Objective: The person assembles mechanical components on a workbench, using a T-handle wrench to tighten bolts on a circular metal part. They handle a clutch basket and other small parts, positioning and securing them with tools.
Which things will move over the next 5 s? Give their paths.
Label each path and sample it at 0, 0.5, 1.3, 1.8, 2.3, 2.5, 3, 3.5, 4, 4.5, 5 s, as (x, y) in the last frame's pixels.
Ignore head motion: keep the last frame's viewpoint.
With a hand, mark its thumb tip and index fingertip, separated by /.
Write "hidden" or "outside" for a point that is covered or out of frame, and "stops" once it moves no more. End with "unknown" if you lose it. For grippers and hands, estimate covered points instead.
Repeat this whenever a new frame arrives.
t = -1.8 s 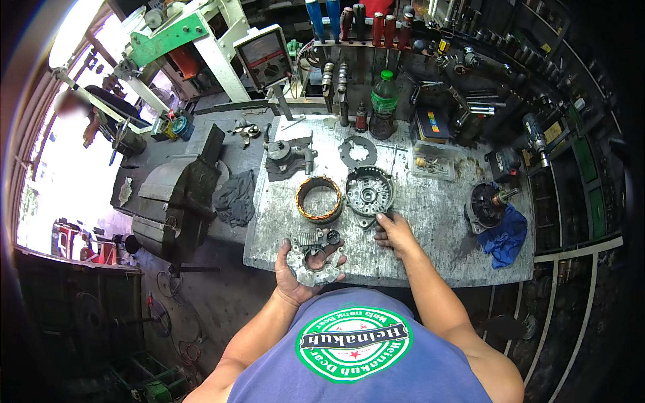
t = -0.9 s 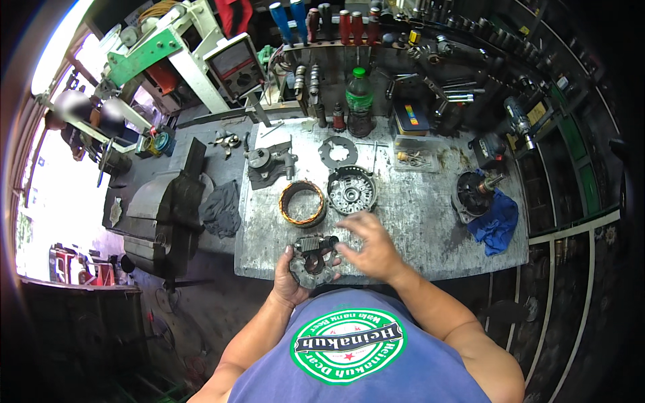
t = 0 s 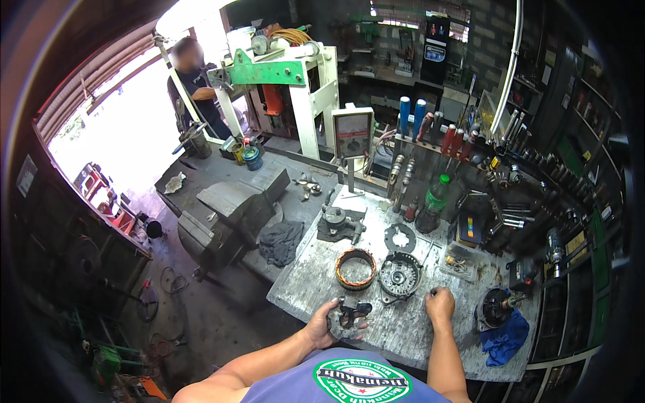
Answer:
alternator rectifier and regulator assembly: (349, 318) (336, 307) (348, 318) (364, 311) (370, 321) (398, 318) (448, 351) (450, 349) (372, 335) (299, 299) (316, 304)
small black plastic cover piece: (433, 292) (426, 293) (368, 304) hidden hidden hidden hidden (401, 318) hidden hidden hidden
left hand: (337, 298)/(360, 305) (314, 284)/(351, 289) (332, 295)/(357, 302) (355, 291)/(367, 292) (359, 302)/(357, 302) (361, 295)/(362, 296) (414, 315)/(409, 312) (406, 325)/(407, 315) (366, 326)/(369, 315) (290, 294)/(295, 291) (305, 298)/(313, 299)
right hand: (429, 294)/(434, 293) (418, 294)/(425, 286) (363, 306)/(365, 301) (376, 297)/(370, 286) (374, 313)/(367, 302) (403, 311)/(398, 297) (461, 349)/(456, 330) (477, 345)/(452, 328) (377, 308)/(361, 321) (388, 237)/(403, 235) (393, 245)/(400, 230)

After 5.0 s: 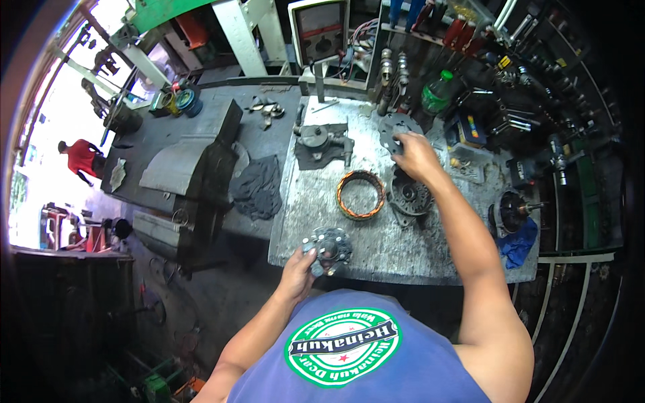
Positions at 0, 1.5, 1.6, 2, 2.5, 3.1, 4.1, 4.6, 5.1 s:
alternator rectifier and regulator assembly: (328, 251) (368, 254) stops
flat dark gray ring plate: (399, 135) (382, 249) (383, 250) (382, 248) (429, 241) (436, 247) (436, 247) (424, 245) (374, 249)
left hand: (314, 249)/(321, 245) (347, 237)/(365, 241) (347, 237)/(365, 241) (348, 234)/(364, 240) (357, 243)/(366, 246) (357, 258)/(352, 240) (367, 260)/(358, 236) (357, 245)/(352, 237) (349, 242)/(350, 238)
right hand: (394, 157)/(396, 138) (388, 272)/(382, 258) (389, 271)/(383, 257) (387, 271)/(380, 257) (421, 266)/(423, 249) (446, 215)/(442, 208) (380, 256)/(382, 246) (434, 244)/(445, 234) (387, 245)/(398, 235)

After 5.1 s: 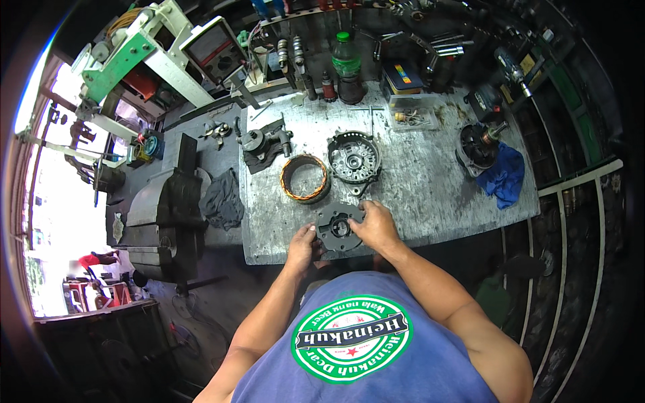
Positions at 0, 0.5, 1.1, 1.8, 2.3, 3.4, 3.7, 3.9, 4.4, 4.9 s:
flat dark gray ring plate: (340, 227) (343, 228) (342, 228) (342, 229) (342, 230) (337, 231) (336, 231) (336, 235) (341, 250) (346, 234)
left hand: (314, 227)/(318, 223) (313, 225)/(319, 221) (319, 224)/(323, 225) (315, 223)/(322, 224) (325, 229)/(322, 224) (323, 231)/(323, 228) (326, 235)/(324, 229) (327, 240)/(323, 227) stops
right hand: (351, 220)/(361, 207) (353, 220)/(361, 206) (353, 222)/(362, 213) (356, 220)/(358, 220) (355, 223)/(364, 222) (349, 233)/(356, 221) (347, 231)/(350, 224) (349, 232)/(350, 227) (376, 240)/(361, 223) (362, 238)/(362, 219)

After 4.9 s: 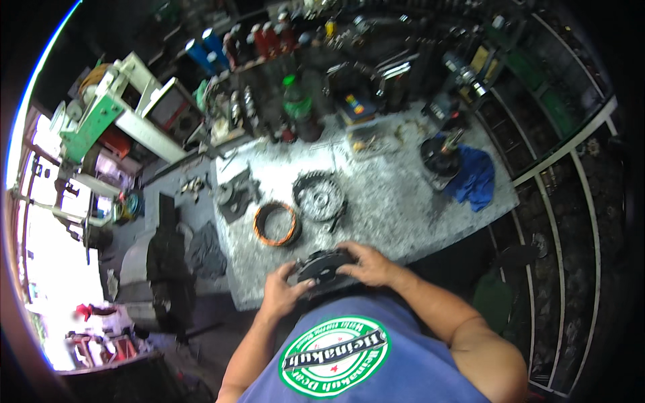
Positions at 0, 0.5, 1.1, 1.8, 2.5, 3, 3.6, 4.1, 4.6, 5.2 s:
alternator rectifier and regulator assembly: (321, 261) (338, 266) (337, 268) (337, 268) (337, 267) (337, 267) (342, 264) (328, 271) (338, 265) (339, 266)
flat dark gray ring plate: (324, 269) (339, 266) (338, 268) (338, 268) (338, 267) (338, 268) (344, 266) (329, 273) (339, 265) (340, 266)
left hand: (310, 280)/(301, 264) (325, 257)/(326, 260) (325, 261)/(327, 260) (324, 262)/(324, 259) (323, 261)/(324, 259) (324, 255)/(328, 262) (328, 256)/(331, 256) (325, 257)/(326, 258) stops
right hand: (339, 271)/(336, 252) (353, 238)/(357, 230) (362, 150)/(360, 150) (361, 152)/(360, 152) (360, 152)/(356, 150) (331, 253)/(327, 246) (331, 251)/(327, 244) (328, 263)/(326, 251) (354, 162)/(355, 159) (336, 168)/(340, 163)

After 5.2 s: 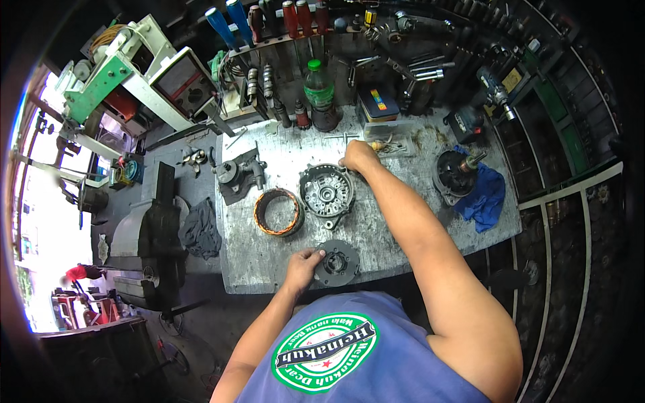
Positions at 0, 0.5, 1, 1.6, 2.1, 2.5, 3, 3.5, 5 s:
alternator rectifier and regulator assembly: (335, 263) (335, 263) (335, 262) (336, 261) (336, 260) (335, 261) (336, 261) (335, 264) (320, 253)
steel T-handle wrench: (346, 147) (368, 145) (336, 235) (332, 237) (334, 237) (327, 241) (330, 235) (332, 237) (354, 246)
left hand: (322, 252)/(324, 256) (323, 251)/(325, 255) (323, 248)/(327, 252) (324, 247)/(327, 253) (323, 248)/(326, 252) (323, 248)/(326, 251) (324, 249)/(326, 252) (326, 256)/(327, 248) (324, 258)/(310, 237)
right hand: (346, 162)/(352, 156) (361, 161)/(358, 161) (327, 244)/(326, 237) (325, 242)/(327, 236) (325, 242)/(324, 234) (323, 247)/(323, 241) (325, 245)/(318, 236) (324, 246)/(323, 232) (367, 249)/(368, 248)

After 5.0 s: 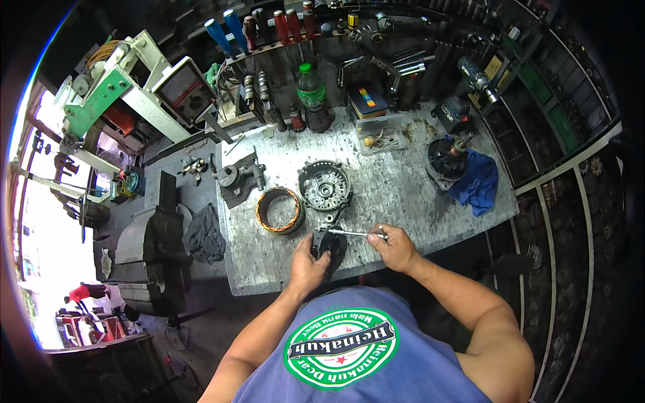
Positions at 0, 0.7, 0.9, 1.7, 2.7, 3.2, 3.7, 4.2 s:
flat dark gray ring plate: (332, 249) (318, 253) (316, 255) (321, 256) stops
steel T-handle wrench: (355, 234) (373, 214) stops
left hand: (327, 253)/(312, 234) (312, 254)/(296, 240) (309, 255)/(296, 245) (315, 258)/(306, 248) (317, 259)/(310, 247) stops
right hand: (368, 237)/(369, 237) (395, 222)/(383, 210) (395, 211)/(380, 199) (369, 141)/(369, 142) (317, 243)/(315, 238) (320, 245)/(317, 240) (319, 240)/(319, 234) (329, 245)/(325, 238)

